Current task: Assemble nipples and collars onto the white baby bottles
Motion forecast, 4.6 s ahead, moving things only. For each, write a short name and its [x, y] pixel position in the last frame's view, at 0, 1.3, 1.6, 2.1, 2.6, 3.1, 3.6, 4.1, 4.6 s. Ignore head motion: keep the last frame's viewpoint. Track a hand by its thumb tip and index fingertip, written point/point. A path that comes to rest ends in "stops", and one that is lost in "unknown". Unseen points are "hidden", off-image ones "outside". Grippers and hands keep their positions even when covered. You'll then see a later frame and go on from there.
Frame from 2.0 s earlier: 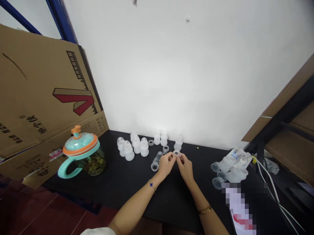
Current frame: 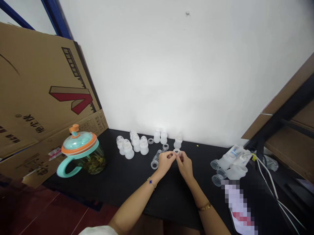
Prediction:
right hand: [176, 154]/[176, 154] [176, 154]/[177, 156] [176, 154]/[177, 156] [178, 153]/[179, 148] [179, 152]/[177, 151] [178, 152]/[177, 152] [178, 153]/[177, 151] [179, 152]/[178, 150] [177, 153]/[175, 150]

